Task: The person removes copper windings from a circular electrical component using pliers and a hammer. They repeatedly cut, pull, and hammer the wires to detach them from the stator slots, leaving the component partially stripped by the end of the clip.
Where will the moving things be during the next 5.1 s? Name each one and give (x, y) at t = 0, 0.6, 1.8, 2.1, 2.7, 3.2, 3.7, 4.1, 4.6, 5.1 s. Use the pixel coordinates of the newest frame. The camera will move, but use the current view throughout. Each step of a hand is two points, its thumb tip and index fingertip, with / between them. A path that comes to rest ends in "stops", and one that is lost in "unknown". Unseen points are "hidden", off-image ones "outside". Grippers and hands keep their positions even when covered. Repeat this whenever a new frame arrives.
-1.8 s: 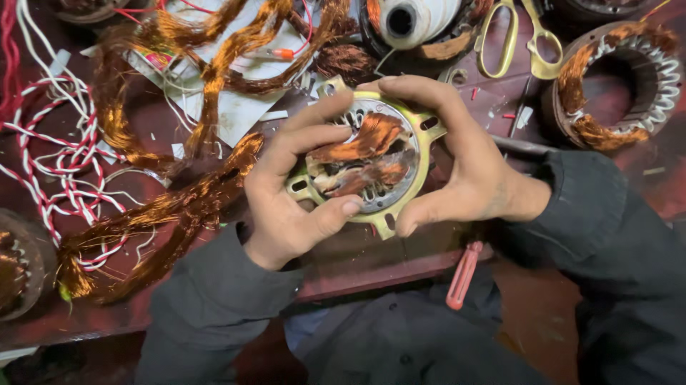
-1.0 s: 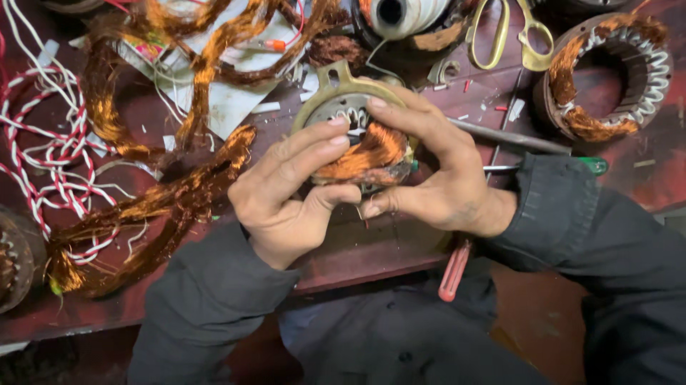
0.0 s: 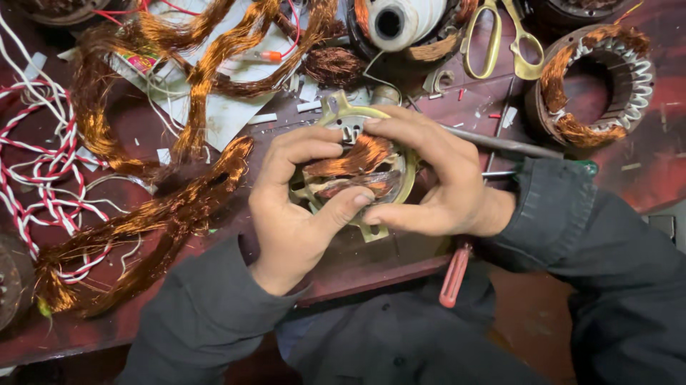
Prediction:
copper-wound stator with brass mounting frame: (356, 164) (352, 166) (369, 169) (367, 173) (369, 168) (368, 166) (369, 167) (371, 153) stops
left hand: (367, 190)/(333, 155) (373, 193)/(330, 173) (367, 219)/(337, 150) (386, 225)/(346, 150) (361, 224)/(347, 147) (362, 219)/(345, 154) (367, 224)/(356, 152) (392, 238)/(332, 132) (389, 220)/(331, 165) (387, 217)/(347, 164)
right hand: (369, 217)/(379, 121) (357, 227)/(380, 141) (375, 236)/(394, 146) (380, 245)/(397, 152) (376, 236)/(399, 146) (375, 231)/(398, 140) (374, 237)/(399, 143) (381, 219)/(412, 102) (391, 215)/(408, 111) (392, 217)/(405, 113)

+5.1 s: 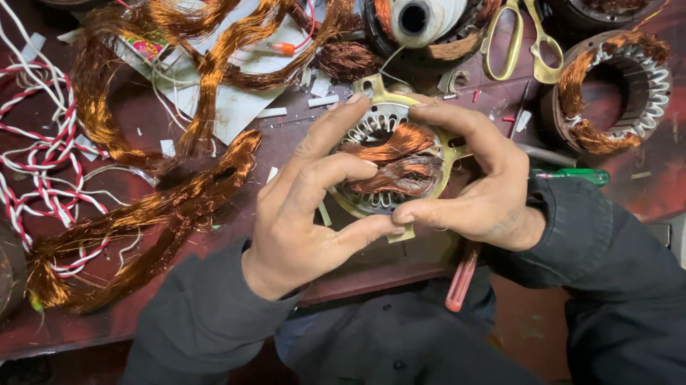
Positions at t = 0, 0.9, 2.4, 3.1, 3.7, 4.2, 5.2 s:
copper-wound stator with brass mounting frame: (388, 156) (392, 157) (367, 138) (371, 134) (377, 154) (372, 147) (323, 135)
left hand: (400, 220)/(364, 164) (411, 231)/(370, 170) (372, 199)/(365, 168) (378, 205)/(368, 177) (379, 197)/(326, 117) (368, 173)/(319, 100) (287, 156)/(280, 127)
right hand: (403, 220)/(422, 112) (410, 230)/(439, 122) (382, 222)/(412, 146) (390, 228)/(419, 162) (385, 219)/(404, 204) (381, 216)/(402, 194) (385, 220)/(420, 132)

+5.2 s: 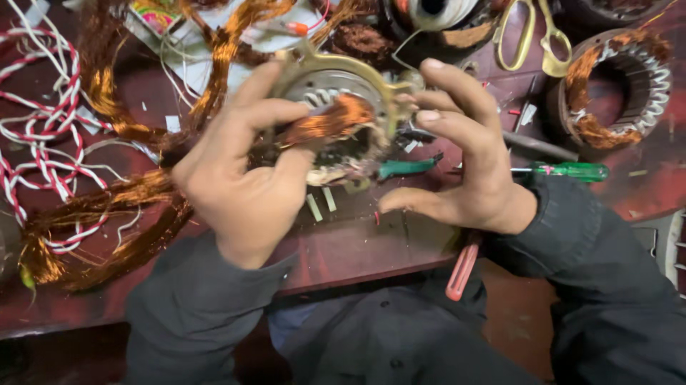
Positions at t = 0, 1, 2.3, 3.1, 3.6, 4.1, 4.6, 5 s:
copper-wound stator with brass mounting frame: (332, 118) (313, 88) (334, 73) (333, 79) (331, 80) (334, 81) (329, 81) (321, 71)
cutting pliers with green grip: (388, 171) (381, 177) (383, 171) (376, 184) (378, 189) (379, 189) (404, 191) (451, 167)
left hand: (294, 138)/(291, 105) (302, 120)/(298, 92) (331, 98)/(294, 38) (348, 114)/(313, 48) (353, 122)/(326, 79) (354, 139)/(333, 74) (330, 145)/(333, 118) (322, 117)/(315, 103)
right hand: (387, 208)/(430, 117) (396, 180)/(405, 178) (390, 180)/(375, 156) (377, 228)/(390, 180) (382, 212)/(393, 190) (385, 234)/(392, 189) (428, 217)/(439, 192) (441, 200)/(454, 195)

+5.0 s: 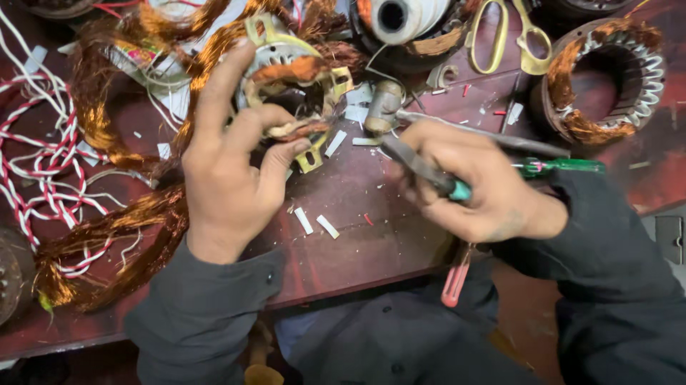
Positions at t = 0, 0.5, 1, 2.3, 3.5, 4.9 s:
copper-wound stator with brass mounting frame: (287, 91) (300, 98) (304, 104) (313, 111) (325, 114) (332, 127)
cutting pliers with green grip: (427, 171) (400, 133) (392, 135) (395, 143) (396, 125) (402, 136)
left hand: (295, 134)/(284, 122) (306, 147)/(299, 129) (321, 155)/(315, 141) (327, 163)/(314, 155) (329, 169)/(321, 161) (339, 182)/(331, 173)
right hand: (422, 204)/(432, 198) (436, 127)/(433, 112) (411, 141)/(414, 114) (421, 151)/(427, 130) (419, 115)/(424, 91) (410, 151)/(429, 107)

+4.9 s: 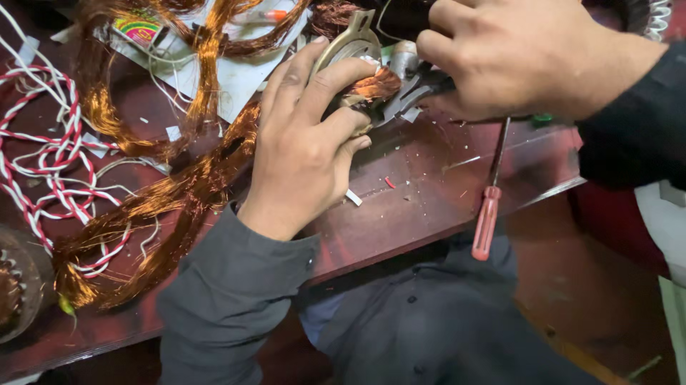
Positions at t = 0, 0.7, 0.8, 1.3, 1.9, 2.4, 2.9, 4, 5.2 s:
cutting pliers with green grip: (422, 86) (425, 84) (427, 93) (463, 87) (439, 113) (452, 94) (426, 105) (422, 115) (420, 112)
left hand: (365, 140)/(358, 127) (364, 142)/(358, 131) (369, 141)/(358, 131) (378, 132)/(353, 125) (355, 103)/(349, 107) (364, 126)/(355, 117) (365, 138)/(358, 121) (362, 132)/(351, 126) (353, 132)/(350, 123)
right hand: (431, 102)/(448, 50) (430, 99)/(446, 57) (447, 95)/(454, 55) (477, 80)/(485, 22) (468, 101)/(480, 82) (478, 75)/(487, 83) (458, 102)/(449, 88) (443, 132)/(423, 106) (456, 117)/(444, 75)

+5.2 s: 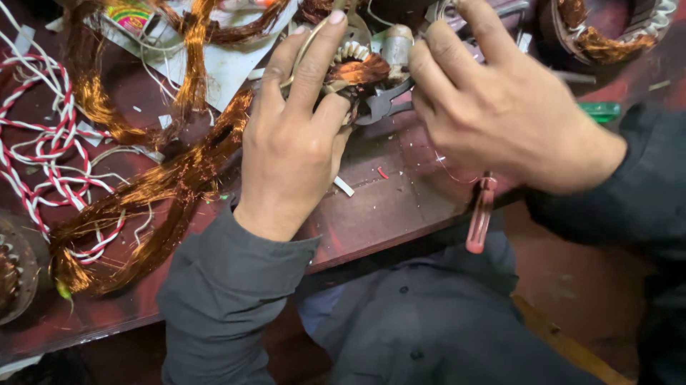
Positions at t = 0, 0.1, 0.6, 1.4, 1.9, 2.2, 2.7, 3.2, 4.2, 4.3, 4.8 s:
copper-wound stator with brass mounting frame: (341, 66) (342, 61) (339, 64) (338, 61) (348, 60) (342, 66) (345, 63) (346, 64) (342, 63) (342, 61) (357, 78)
cutting pliers with green grip: (407, 94) (410, 88) (408, 82) (409, 65) (424, 85) (406, 92) (405, 95) (461, 52) (386, 71) (389, 70) (407, 75)
left hand: (338, 114)/(334, 105) (340, 113)/(333, 109) (337, 112)/(334, 105) (342, 113)/(335, 109) (344, 118)/(335, 115) (349, 117)/(338, 109) (344, 120)/(337, 110) (369, 119)/(345, 111) (374, 104)/(366, 65) (372, 109)/(370, 71) (378, 128)/(371, 132)
right hand: (445, 100)/(433, 54) (442, 86)/(436, 54) (470, 88)/(451, 64) (461, 59)/(464, 32) (457, 77)/(457, 54) (449, 102)/(437, 65) (437, 122)/(436, 85) (473, 53)/(476, 47) (390, 68)/(398, 48) (394, 72)/(403, 51) (408, 81)/(418, 66)

